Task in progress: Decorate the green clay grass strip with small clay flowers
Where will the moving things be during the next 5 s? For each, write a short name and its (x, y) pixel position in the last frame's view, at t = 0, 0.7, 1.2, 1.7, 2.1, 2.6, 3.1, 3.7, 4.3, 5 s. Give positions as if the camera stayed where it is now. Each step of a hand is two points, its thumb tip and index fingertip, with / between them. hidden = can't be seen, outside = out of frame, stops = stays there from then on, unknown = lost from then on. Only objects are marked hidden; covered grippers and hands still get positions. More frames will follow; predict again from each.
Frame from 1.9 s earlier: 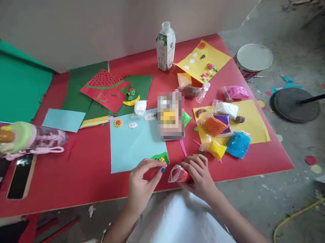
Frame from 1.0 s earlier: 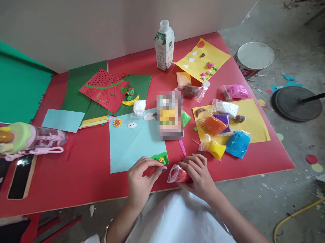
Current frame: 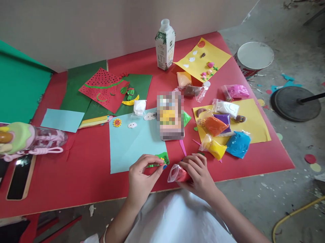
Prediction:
clear bag of red clay: (179, 174) (186, 169) (188, 171) stops
tiny red clay ball: (164, 165) (167, 167) (170, 169) (169, 165) (166, 154) hidden hidden hidden hidden hidden
left hand: (162, 163)/(162, 164) (165, 159)/(165, 162) (171, 171)/(170, 172) (166, 166)/(167, 165) (155, 164)/(159, 161) (156, 164)/(161, 161) (156, 164)/(162, 161) (157, 165)/(163, 161) (161, 166)/(165, 157) (172, 172)/(177, 173)
right hand: (178, 173)/(176, 165) (186, 171)/(184, 158) (171, 167)/(169, 174) (168, 166)/(168, 168) (168, 154)/(166, 154) (166, 157)/(165, 156) (167, 156)/(165, 157) (170, 157)/(166, 156) (172, 157)/(168, 155) (182, 177)/(178, 165)

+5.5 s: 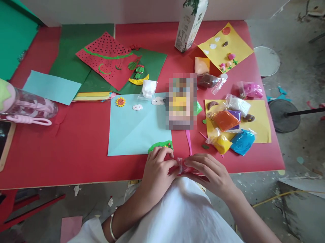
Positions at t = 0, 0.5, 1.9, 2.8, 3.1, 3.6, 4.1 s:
clear bag of red clay: (188, 167) (185, 169) (184, 167) (186, 158) (185, 156) stops
left hand: (178, 164)/(179, 167) (173, 164)/(177, 169) (174, 165)/(180, 166) (172, 152)/(170, 153) (170, 151)/(170, 153) (167, 149)/(165, 150) (163, 150)/(167, 154)
right hand: (186, 171)/(183, 163) (186, 172)/(184, 167) (188, 171)/(187, 168) (187, 162)/(187, 158) (187, 160)/(186, 155) (185, 158)/(184, 153) (185, 158)/(185, 153)

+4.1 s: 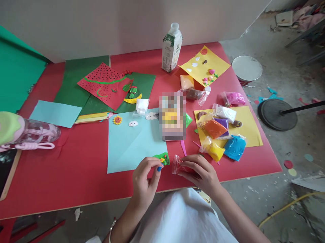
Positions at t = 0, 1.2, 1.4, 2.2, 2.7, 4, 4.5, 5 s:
clear bag of red clay: (181, 166) (181, 166) (180, 166) (187, 172) (181, 166) stops
tiny red clay ball: hidden hidden hidden hidden (173, 173) (174, 180) (175, 184) (176, 182)
left hand: (158, 165)/(163, 168) (167, 166)/(169, 169) (166, 164)/(171, 165) (171, 169)/(170, 172) (175, 174)/(172, 177) (180, 182)/(174, 177) (180, 187)/(173, 180) (172, 181)/(172, 181)
right hand: (181, 170)/(180, 165) (182, 170)/(181, 165) (182, 170)/(181, 165) (185, 174)/(179, 171) (176, 177)/(171, 176) (176, 178)/(173, 181) (175, 181)/(174, 183) (175, 182)/(173, 180)

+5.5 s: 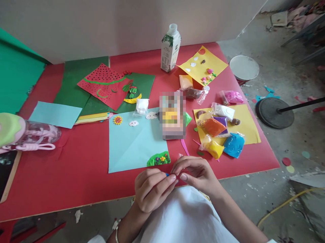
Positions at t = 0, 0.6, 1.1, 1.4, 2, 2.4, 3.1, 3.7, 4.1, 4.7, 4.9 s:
clear bag of red clay: (183, 159) (183, 159) (183, 159) (183, 159) (183, 159) (183, 159) (183, 159) (183, 159) (183, 159) (183, 159) (187, 166)
tiny red clay ball: (178, 177) (175, 177) (169, 156) (167, 156) (166, 157) (167, 157) hidden hidden hidden hidden hidden
left hand: (172, 177)/(173, 177) (170, 176)/(172, 175) (157, 164)/(160, 161) (159, 166)/(162, 164) (159, 167)/(162, 165) (158, 167)/(163, 164) (158, 162)/(166, 157) (159, 160)/(167, 155) (158, 162)/(168, 157) (157, 162)/(167, 156) (159, 163)/(170, 159)
right hand: (177, 176)/(174, 175) (174, 177)/(172, 176) (170, 155)/(169, 157) (169, 154)/(169, 157) (168, 155)/(170, 158) (171, 155)/(170, 156) (171, 155)/(170, 155) (171, 155)/(171, 156) (178, 146)/(177, 144) (185, 159)/(182, 154) (182, 169)/(182, 155)

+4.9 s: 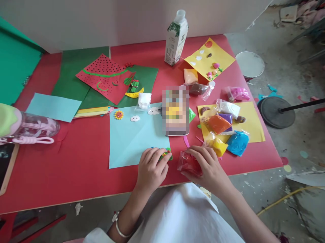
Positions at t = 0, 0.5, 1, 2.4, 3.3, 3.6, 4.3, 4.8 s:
clear bag of red clay: (189, 163) (190, 170) (189, 174) (175, 180) (181, 173) (179, 174) (183, 173) (182, 172)
left hand: (161, 159)/(172, 155) (176, 168)/(183, 168) (180, 170)/(185, 170) (172, 176)/(173, 180) (169, 171)/(174, 172) (170, 173)/(175, 176) (160, 170)/(163, 174) (161, 168)/(166, 165)
right hand: (184, 166)/(185, 151) (191, 172)/(188, 160) (194, 179)/(191, 166) (183, 187)/(174, 174) (183, 176)/(181, 165) (184, 179)/(182, 168) (186, 176)/(186, 164) (186, 176)/(186, 164)

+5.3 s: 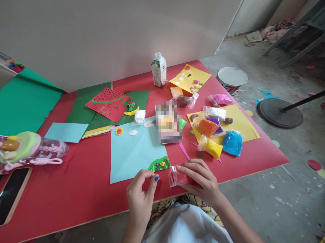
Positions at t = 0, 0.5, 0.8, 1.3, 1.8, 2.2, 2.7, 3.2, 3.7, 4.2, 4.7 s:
small pinch of red clay: hidden hidden hidden hidden hidden hidden hidden hidden (170, 179) (167, 179) (167, 172)
left hand: (155, 174)/(156, 180) (169, 180)/(175, 178) (172, 177)/(173, 181) (166, 178)/(173, 180) (165, 181)/(170, 183) (170, 179)/(174, 181) (168, 183)/(173, 185) (169, 180)/(174, 181) (164, 178)/(168, 179) (163, 177)/(166, 179) (164, 174)/(164, 167)
right hand: (181, 180)/(177, 165) (182, 182)/(178, 167) (183, 183)/(177, 169) (183, 182)/(177, 171) (182, 182)/(175, 172) (184, 182)/(178, 169) (184, 183)/(177, 169) (184, 182)/(178, 169) stops

